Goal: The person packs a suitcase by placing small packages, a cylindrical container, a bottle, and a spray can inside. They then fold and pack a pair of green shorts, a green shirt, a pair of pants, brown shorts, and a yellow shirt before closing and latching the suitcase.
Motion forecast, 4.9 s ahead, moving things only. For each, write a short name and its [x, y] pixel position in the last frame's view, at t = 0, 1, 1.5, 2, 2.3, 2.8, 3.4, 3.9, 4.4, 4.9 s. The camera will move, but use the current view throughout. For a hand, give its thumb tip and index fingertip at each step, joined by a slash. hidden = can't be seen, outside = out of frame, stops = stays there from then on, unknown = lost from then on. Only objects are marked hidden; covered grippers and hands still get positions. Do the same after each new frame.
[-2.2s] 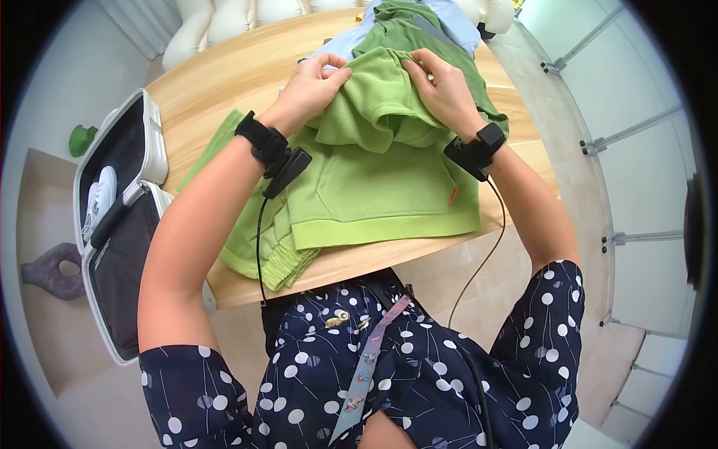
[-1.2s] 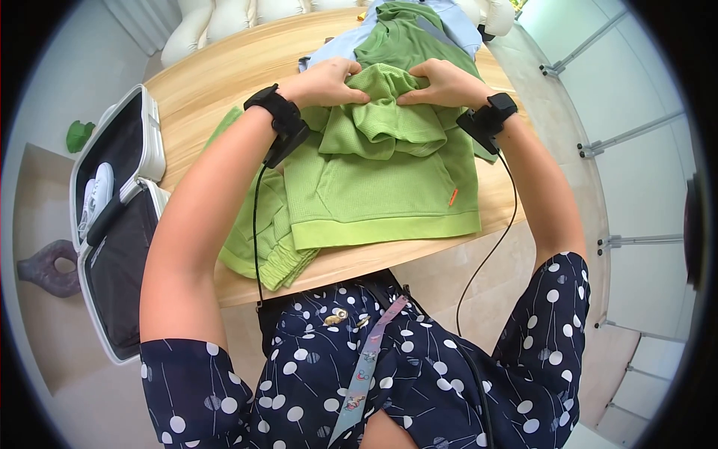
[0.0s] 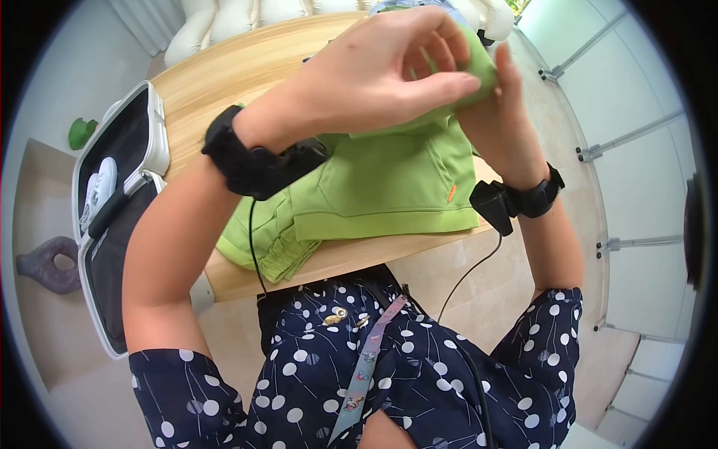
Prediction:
light green hooded top: [393, 168] [392, 161] [445, 162] [409, 145] [406, 76] [373, 75] [439, 36] [427, 21] [374, 51] [401, 79]
left hand: [445, 69]/[444, 59] [305, 123]/[323, 111] [380, 73]/[449, 75] [397, 16]/[421, 3] outside outside outside unknown
right hand: [491, 52]/[433, 47] [464, 122]/[451, 111] [525, 56]/[492, 37] [461, 74]/outside [491, 104]/[411, 129] [423, 110]/[361, 115] unknown

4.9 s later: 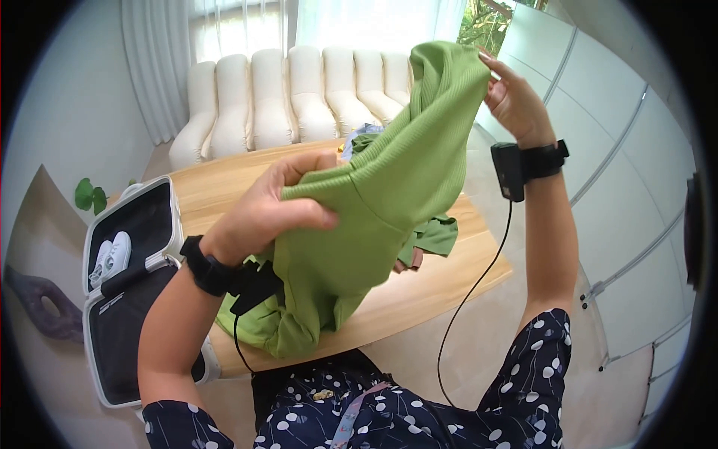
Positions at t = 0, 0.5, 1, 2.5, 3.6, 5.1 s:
light green hooded top: [365, 213] [331, 240] [364, 213] [278, 299] [271, 296] [268, 290]
left hand: [329, 217]/[334, 197] [338, 201]/[340, 187] [344, 202]/[349, 157] [231, 317]/[235, 297] [291, 349]/[294, 318] [266, 333]/[268, 296]
right hand: [486, 57]/[472, 51] [446, 125]/[456, 107] [403, 114]/[407, 105] [334, 324]/[333, 325] [285, 264]/[243, 262] [321, 303]/[290, 301]

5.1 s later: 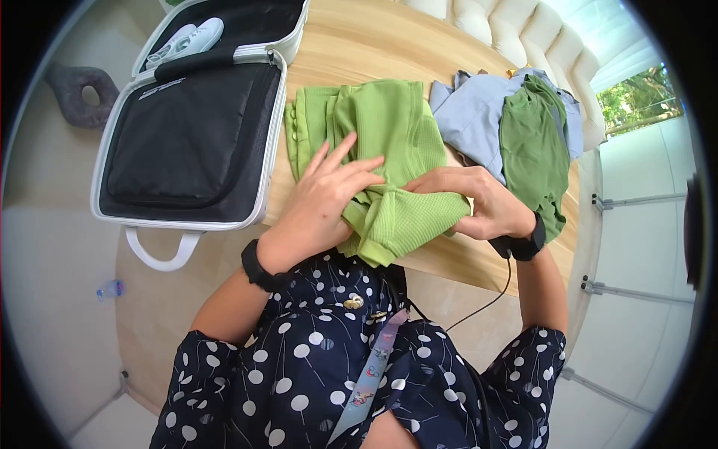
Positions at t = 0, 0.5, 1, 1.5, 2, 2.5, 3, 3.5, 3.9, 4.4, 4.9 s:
light green hooded top: [393, 163] [437, 93] [454, 46] [387, 149] [388, 156] [385, 133] [370, 88] [432, 121] [375, 98] [372, 101] outside
light green shorts: [311, 129] [311, 129] [396, 166] [389, 244] [385, 254] [409, 201] [372, 147] [385, 162] [396, 153] [396, 165] [377, 16]
left hand: [347, 208]/[382, 169] [371, 267]/[372, 210] [368, 244]/[386, 221] [358, 254]/[374, 221] [344, 241]/[328, 199] [355, 222]/[369, 178] [361, 108]/[345, 85] [346, 185]/[374, 134] [344, 204]/[365, 154] [352, 203]/[361, 159] outside/[374, 18]
right hand: [449, 219]/[416, 195] [489, 85]/[473, 59] outside [422, 219]/[403, 193] [432, 198]/[401, 174] [401, 178]/[372, 166] [443, 120]/[450, 85] [382, 164]/[375, 120] [392, 126]/[403, 95] [396, 141]/[386, 118] outside

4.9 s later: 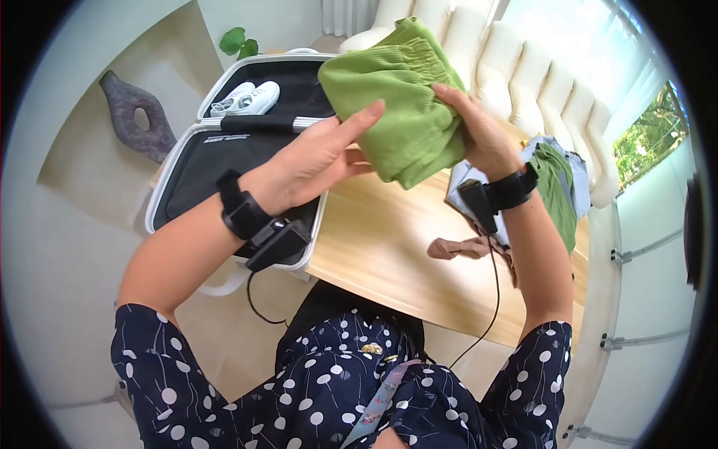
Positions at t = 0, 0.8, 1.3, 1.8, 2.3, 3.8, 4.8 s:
light green hooded top: [409, 34] [324, 62] [333, 81] [311, 123] [311, 123] hidden hidden
light green shorts: [395, 110] [318, 85] [306, 72] [317, 91] [315, 92] [350, 92] [341, 86]
dark green T-shirt: [554, 191] [554, 191] [554, 191] [554, 191] [554, 191] [554, 191] [616, 233]
left hand: [380, 101]/[392, 114] [307, 81]/[309, 85] [297, 71]/[301, 57] [306, 84]/[316, 80] [303, 76]/[306, 76] [359, 82]/[362, 61] [561, 232]/[561, 199]
right hand: [436, 84]/[419, 90] [458, 104]/[451, 104] [453, 122]/[448, 121] [446, 135]/[442, 131] [446, 147]/[443, 140] [521, 206]/[536, 201] unknown

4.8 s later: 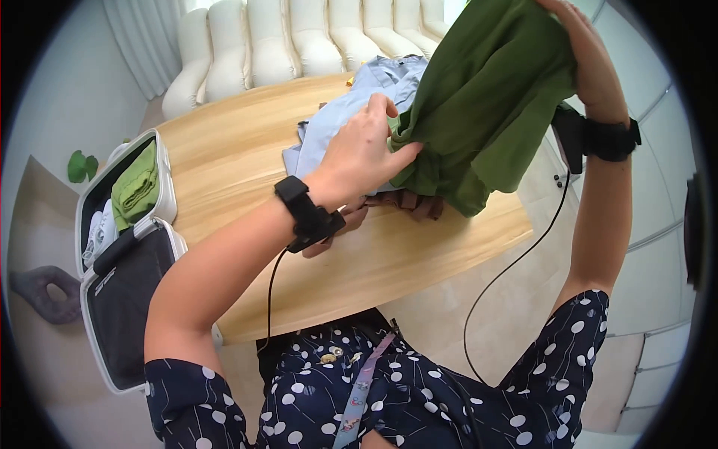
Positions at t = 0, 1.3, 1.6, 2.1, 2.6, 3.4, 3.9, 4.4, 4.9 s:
dark green T-shirt: [488, 101] [340, 74] [326, 72] [345, 107] [360, 135] [362, 194] [368, 196] [375, 193] [363, 149]

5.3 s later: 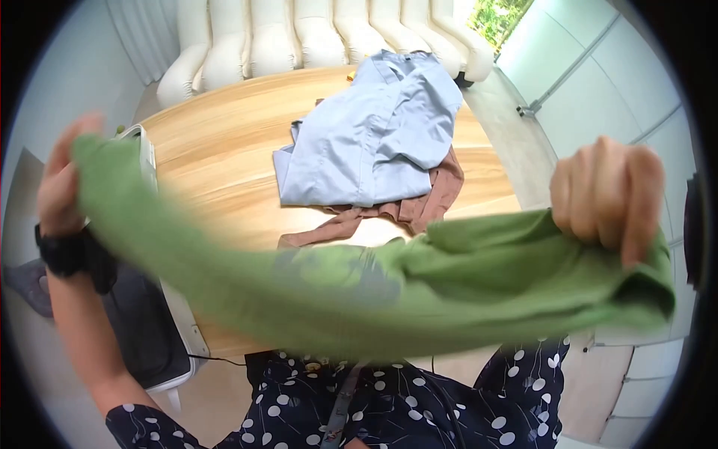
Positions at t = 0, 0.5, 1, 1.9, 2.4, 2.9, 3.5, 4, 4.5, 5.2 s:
dark green T-shirt: [359, 297] [342, 318] [323, 240] [273, 204] [241, 151] [247, 137] [278, 127] [67, 392] hidden hidden
left hand: [92, 157]/[118, 130] [49, 192]/[74, 143] [293, 107]/[299, 120] outside [166, 44]/outside [205, 89]/[201, 42] [191, 169]/[208, 139] unknown
right hand: [646, 253]/[629, 257] [617, 185]/[602, 190] [306, 118]/[319, 132] [244, 29]/outside outside unknown

